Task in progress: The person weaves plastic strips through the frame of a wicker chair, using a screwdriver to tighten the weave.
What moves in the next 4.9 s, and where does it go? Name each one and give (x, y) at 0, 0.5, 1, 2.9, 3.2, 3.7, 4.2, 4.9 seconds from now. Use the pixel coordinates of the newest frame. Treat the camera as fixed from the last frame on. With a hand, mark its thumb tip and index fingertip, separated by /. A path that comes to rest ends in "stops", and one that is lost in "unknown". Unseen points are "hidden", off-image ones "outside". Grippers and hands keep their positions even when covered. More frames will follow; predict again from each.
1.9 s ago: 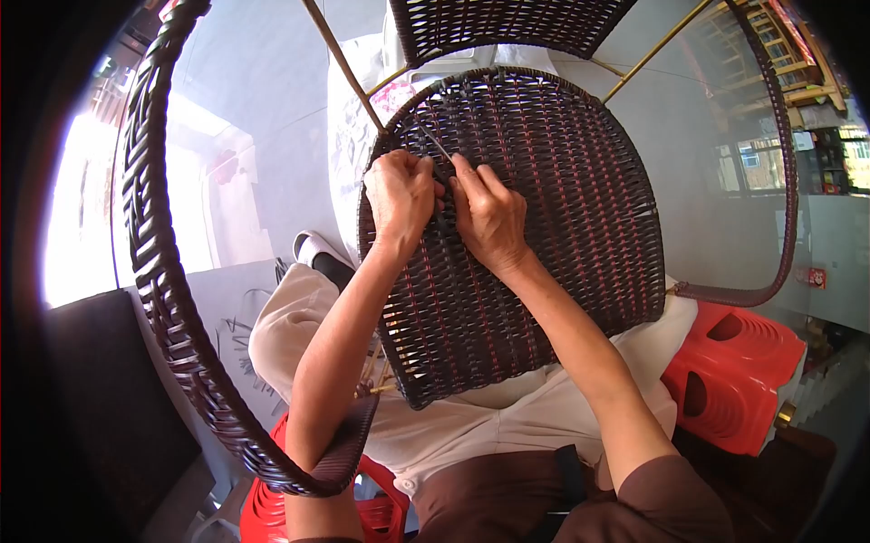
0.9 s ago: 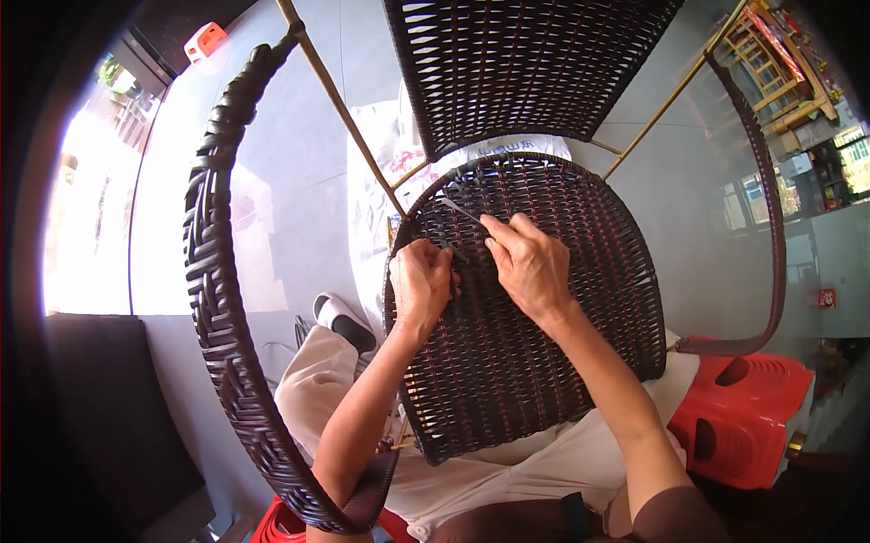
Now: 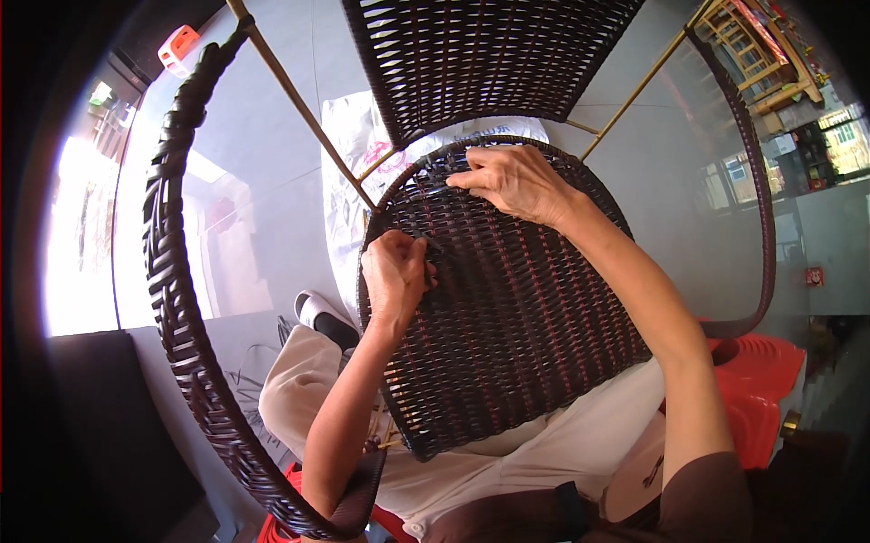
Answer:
yellow and black screwdriver: (450, 185) (452, 187) (449, 192) (445, 195) (444, 195) (440, 189) (439, 192) (435, 198)
left hand: (424, 237)/(423, 251) (425, 239)/(422, 253) (425, 236)/(424, 252) (416, 236)/(421, 249) (417, 234)/(419, 248) (404, 228)/(399, 205) stops
right hand: (471, 191)/(457, 182) (470, 189)/(457, 185) (464, 205)/(450, 191) (474, 200)/(455, 190) (473, 191)/(454, 190) (464, 172)/(455, 183) (464, 185)/(446, 182) (451, 195)/(449, 193)

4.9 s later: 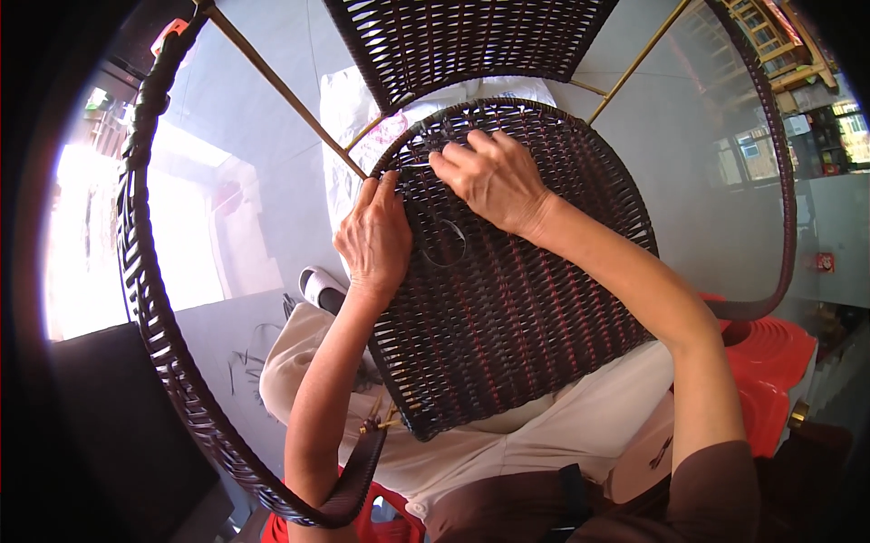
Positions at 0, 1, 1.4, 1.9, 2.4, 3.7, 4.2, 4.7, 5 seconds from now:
yellow and black screwdriver: (431, 166) (432, 194) (437, 186) (455, 166) (444, 189) (438, 184) stops
dark plastic weaving strip: (443, 233) (419, 249) (419, 247) (417, 237) (417, 237) (417, 237) (417, 237) (419, 216) (420, 215)
left hand: (392, 198)/(393, 177) (359, 180)/(360, 178) (358, 179)/(360, 177) (360, 179)/(362, 179) (405, 196)/(407, 177) (405, 203)/(409, 177) (400, 216)/(404, 221) (419, 210)/(426, 224) (415, 210)/(424, 222)
right hand: (448, 162)/(446, 159) (405, 213)/(430, 224) (425, 208)/(436, 220) (443, 184)/(457, 182) (453, 207)/(448, 188) (451, 208)/(444, 181) (447, 203)/(443, 181) stops

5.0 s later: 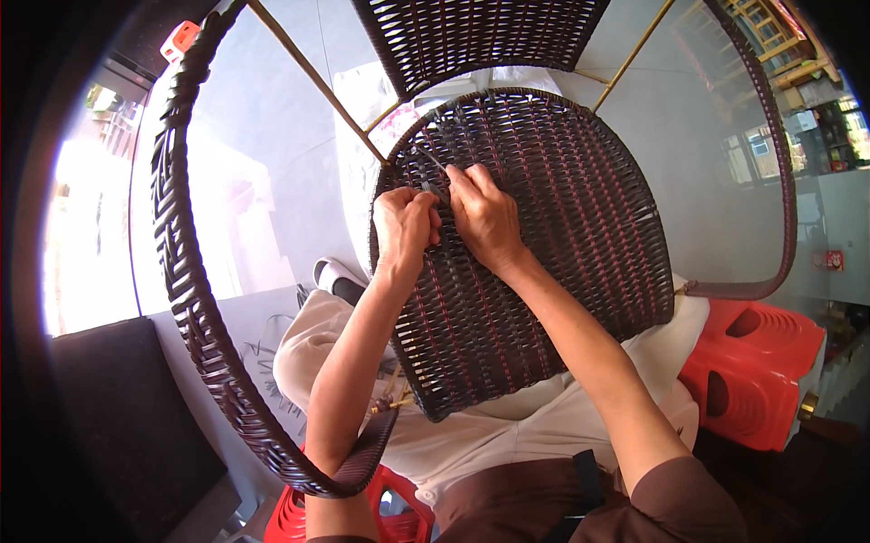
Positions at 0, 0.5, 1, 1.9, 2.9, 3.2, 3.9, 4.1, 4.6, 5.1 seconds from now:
dark brown wicker chair: (527, 238) (527, 238) (527, 238) (532, 236) (511, 233) (512, 233) (511, 230) (513, 228) (509, 226) (501, 225)
yellow and black screwdriver: (444, 170) (440, 170) (443, 169) (450, 174) (454, 155) (450, 146) (459, 153) (461, 146) (452, 143) (452, 144)
dark plastic weaving strip: (434, 191) (429, 194) (434, 194) hidden (461, 212) stops
left hand: (428, 193)/(436, 205) (423, 189)/(432, 205) (423, 182)/(429, 198) (402, 191)/(406, 160) (406, 192)/(407, 160) (408, 190)/(410, 160) (407, 193)/(412, 161) (409, 192)/(412, 162) (415, 187)/(414, 163) (375, 166)/(359, 152)
right hand: (454, 190)/(451, 167) (453, 190)/(449, 168) (457, 189)/(450, 169) (464, 192)/(456, 172) (475, 156)/(476, 159) (473, 145)/(464, 140) (483, 156)/(460, 145) (480, 148)/(453, 141) (476, 141)/(455, 135) (477, 140)/(461, 140)

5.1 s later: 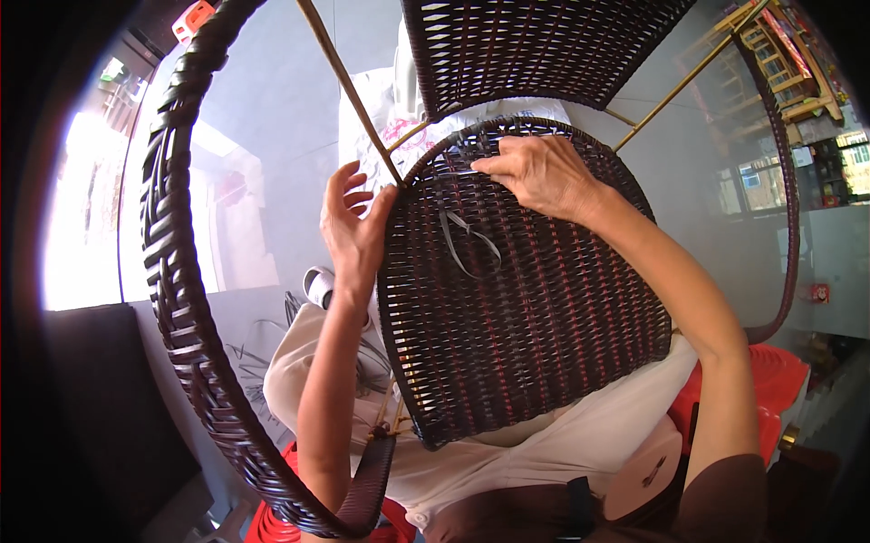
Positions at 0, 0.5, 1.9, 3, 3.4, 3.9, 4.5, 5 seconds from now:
yellow and black screwdriver: (473, 171) (478, 173) (561, 180) (568, 210) stops
dark plastic weaving strip: (466, 239) (466, 239) (466, 239) (460, 238) (474, 230) (467, 228) (450, 208) (454, 205)
left hand: (390, 186)/(372, 167) (430, 197)/(438, 171) (423, 202)/(430, 170) (423, 201)/(439, 160) (426, 201)/(440, 156) (425, 201)/(441, 155) (425, 200)/(436, 160) (422, 200)/(441, 167)
right hand: (497, 169)/(481, 167) (502, 168)/(487, 170) (565, 190)/(565, 172) (445, 187)/(446, 178) (441, 179)/(454, 180) (464, 181)/(467, 175) (441, 215)/(463, 217) (449, 209)/(459, 220)

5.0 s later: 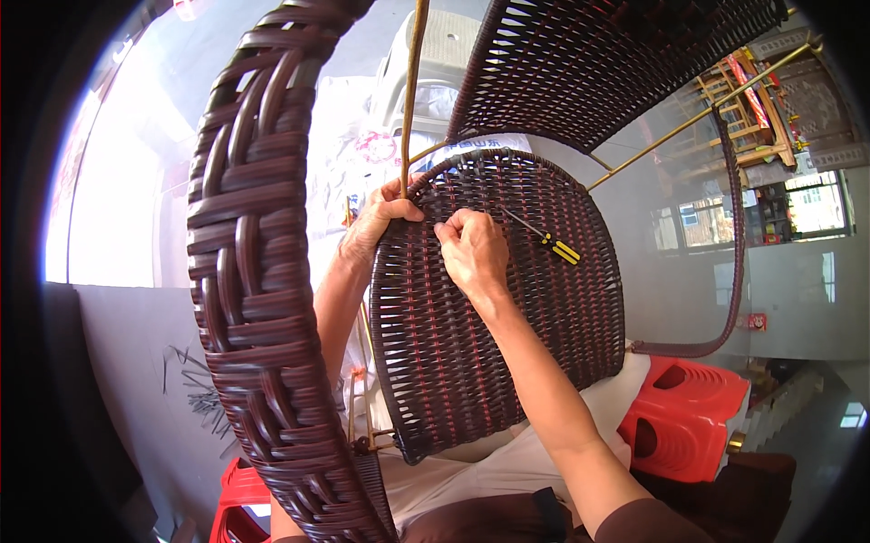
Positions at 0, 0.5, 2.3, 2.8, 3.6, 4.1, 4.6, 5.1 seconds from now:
dark plastic weaving strip: (436, 224) (434, 216) (448, 250) (449, 256) (445, 253) (462, 253) (459, 251) (445, 243)
right hand: (436, 227)/(445, 239) (436, 219)/(445, 232) (435, 193)/(441, 196) (446, 198)/(445, 192) (442, 199)/(436, 189) (447, 193)/(447, 192) (447, 194)/(442, 184) (451, 187)/(445, 176)

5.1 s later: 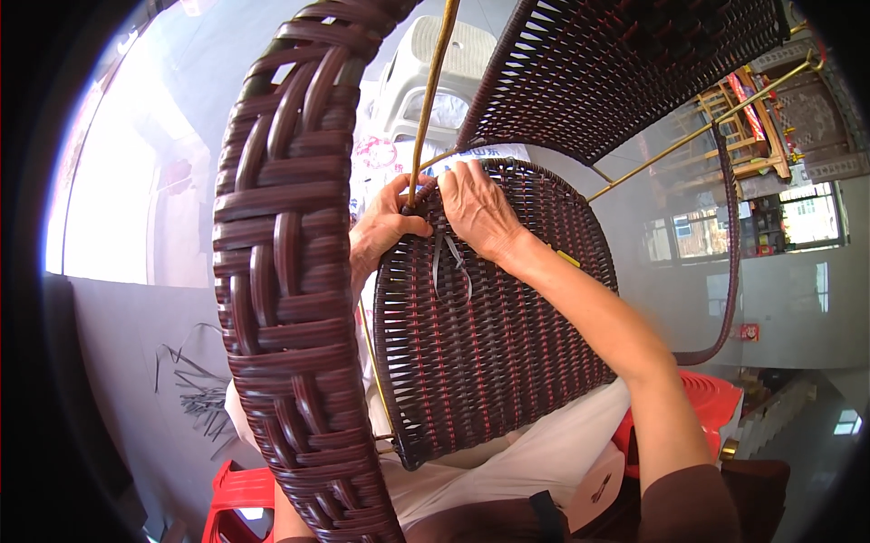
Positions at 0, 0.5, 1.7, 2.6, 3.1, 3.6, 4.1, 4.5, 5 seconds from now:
dark brown wicker chair: (496, 296) (499, 297) (499, 299) (503, 297) (503, 286) (502, 281) (515, 282) stops
dark plastic weaving strip: (449, 251) (450, 253) (495, 157) (462, 152) (485, 145) (477, 142) (479, 142) (481, 145) (468, 138)
left hand: (431, 234)/(436, 185) (431, 233)/(437, 186) (401, 243)/(383, 222) (398, 250)/(385, 258) (398, 261)/(395, 262) (398, 262)/(391, 266) (426, 236)/(425, 228) (426, 241)/(426, 233) (430, 239)/(430, 226)
right hand: (456, 196)/(451, 185) (465, 198)/(452, 180) (523, 179)/(524, 173) (451, 160)/(435, 186) (485, 154)/(481, 194) (478, 152)/(474, 190) (478, 153)/(474, 190) (479, 153)/(472, 189) (469, 147)/(463, 190)

